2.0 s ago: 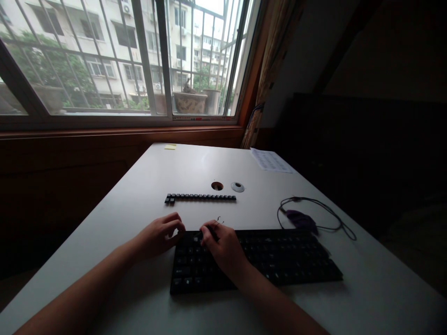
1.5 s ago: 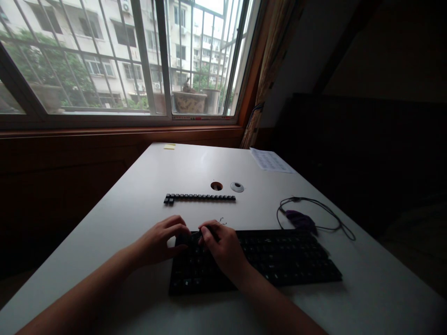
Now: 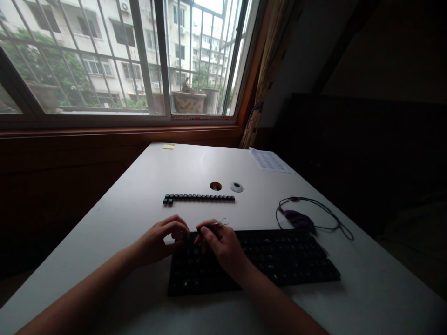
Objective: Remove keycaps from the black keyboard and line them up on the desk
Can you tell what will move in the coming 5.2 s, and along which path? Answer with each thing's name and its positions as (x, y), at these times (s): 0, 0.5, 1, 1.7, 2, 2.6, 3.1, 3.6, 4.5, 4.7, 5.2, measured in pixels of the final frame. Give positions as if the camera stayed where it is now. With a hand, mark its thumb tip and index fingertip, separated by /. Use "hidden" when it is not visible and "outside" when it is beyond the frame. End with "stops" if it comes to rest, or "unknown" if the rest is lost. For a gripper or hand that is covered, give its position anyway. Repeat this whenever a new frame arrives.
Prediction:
wire keycap puller: (206, 230) (206, 229) (205, 230) (210, 230) (206, 230) (207, 241) stops
black keycap: hidden hidden (184, 239) (180, 228) (183, 229) (189, 237) stops
left hand: (183, 241)/(188, 236) (182, 242)/(186, 238) (179, 242)/(184, 238) (178, 231)/(180, 227) (179, 233)/(180, 230) (185, 241)/(187, 239) (185, 243)/(190, 238) (185, 242)/(189, 236) stops
right hand: (203, 229)/(197, 229) (203, 228)/(198, 228) (204, 228)/(197, 229) (205, 230)/(201, 234) (206, 233)/(200, 234) (193, 243)/(192, 235) stops

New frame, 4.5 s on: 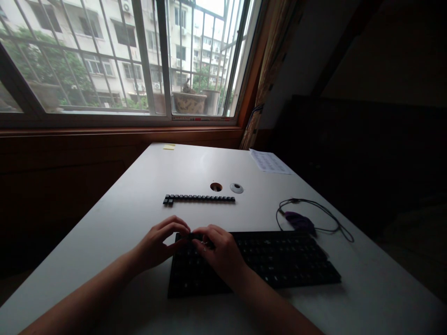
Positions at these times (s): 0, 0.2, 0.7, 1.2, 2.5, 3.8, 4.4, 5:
wire keycap puller: (207, 243) (207, 243) (207, 243) (207, 242) (186, 209) (187, 212) stops
black keycap: (190, 237) (190, 237) (190, 237) (191, 237) (180, 213) (178, 212) stops
left hand: (185, 241)/(189, 236) (185, 241)/(190, 235) (186, 241)/(190, 235) (186, 241)/(190, 236) (152, 202)/(152, 199) (168, 218)/(175, 211) stops
right hand: (195, 242)/(193, 234) (196, 242)/(193, 235) (195, 243)/(193, 235) (196, 243)/(194, 235) (182, 215)/(182, 210) (184, 215)/(179, 210) stops

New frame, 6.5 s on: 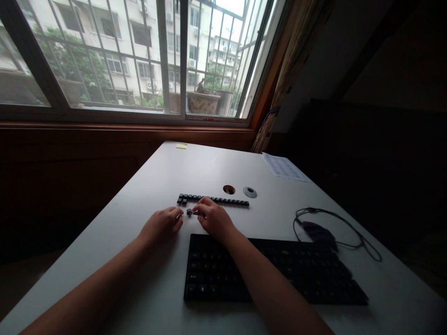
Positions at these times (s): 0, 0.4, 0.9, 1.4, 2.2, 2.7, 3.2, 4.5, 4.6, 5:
wire keycap puller: (200, 214) (195, 221) (193, 218) (192, 217) (193, 217) (198, 204) (195, 208) (227, 197) (228, 206) (224, 226)
black keycap: (189, 212) (188, 211) (189, 205) stops
left hand: (180, 218)/(182, 216) (180, 216)/(180, 218) (180, 216)/(182, 217) (180, 217)/(183, 217) (180, 218)/(182, 217) (181, 217)/(183, 217) (181, 217)/(183, 217) (191, 226)/(194, 228) (192, 229)/(194, 231) (194, 235)/(196, 236)
right hand: (199, 216)/(192, 212) (198, 222)/(187, 213) (197, 219)/(187, 205) (196, 218)/(187, 202) (195, 218)/(188, 202) (200, 209)/(192, 197) (198, 212)/(187, 201) (221, 188)/(220, 205) (220, 199)/(225, 218) (219, 217)/(224, 238)

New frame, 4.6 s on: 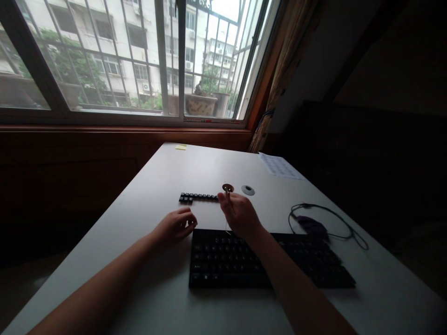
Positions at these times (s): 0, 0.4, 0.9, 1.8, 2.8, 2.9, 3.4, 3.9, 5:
wire keycap puller: (228, 202) (225, 221) (223, 223) (224, 221) (223, 222) (222, 222) (223, 222) (224, 223) (218, 233)
left hand: (194, 225)/(196, 227) (196, 230)/(198, 231) (195, 230)/(198, 231) (194, 230)/(196, 231) (201, 237)/(205, 232) (201, 238)/(205, 233) (200, 236)/(203, 233) (197, 227)/(200, 224) (201, 229)/(201, 227)
right hand: (221, 196)/(225, 213) (219, 212)/(224, 232) (216, 219)/(220, 235) (218, 211)/(228, 230) (217, 216)/(224, 234) (216, 217)/(224, 234) (217, 216)/(224, 234) (219, 214)/(226, 233) (206, 232)/(205, 224)

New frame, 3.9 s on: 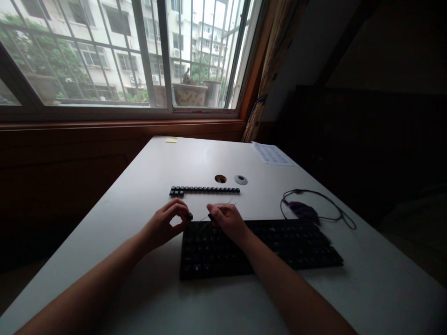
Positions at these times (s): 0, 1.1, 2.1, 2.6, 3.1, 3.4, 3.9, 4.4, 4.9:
wire keycap puller: (214, 214) (209, 224) (195, 197) (195, 197) (196, 203) stops
black keycap: (189, 217) (193, 218) (189, 199) (188, 199) (188, 198) (186, 194) stops
left hand: (188, 220)/(190, 216) (191, 221)/(191, 220) (166, 196)/(160, 190) (166, 198)/(162, 192) (166, 198)/(163, 192) stops
right hand: (209, 205)/(217, 224) (197, 224)/(195, 217) (192, 200)/(191, 197) (192, 199)/(189, 194) (195, 203)/(187, 197) (193, 205)/(186, 194) stops

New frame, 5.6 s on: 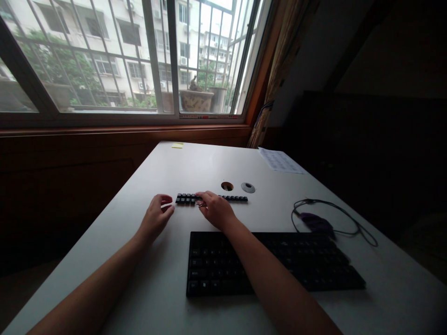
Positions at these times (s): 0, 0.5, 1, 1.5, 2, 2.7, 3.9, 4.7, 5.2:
wire keycap puller: (203, 204) (233, 190) (238, 227) (228, 235) (232, 236) (237, 231) (226, 236) (230, 226) (226, 229)
left hand: (174, 206)/(172, 201) (178, 210)/(180, 211) (192, 234)/(192, 238) (191, 235)/(190, 237) (191, 235)/(190, 238) (193, 235)/(195, 235) (193, 233)/(195, 227) (193, 233)/(196, 225) (192, 231)/(196, 223)
right hand: (200, 203)/(196, 195) (228, 180)/(223, 188) (232, 217)/(238, 237) (218, 229)/(226, 243) (223, 228)/(228, 244) (232, 220)/(246, 236) (223, 229)/(229, 249) (229, 222)/(221, 226) (224, 225)/(217, 229)

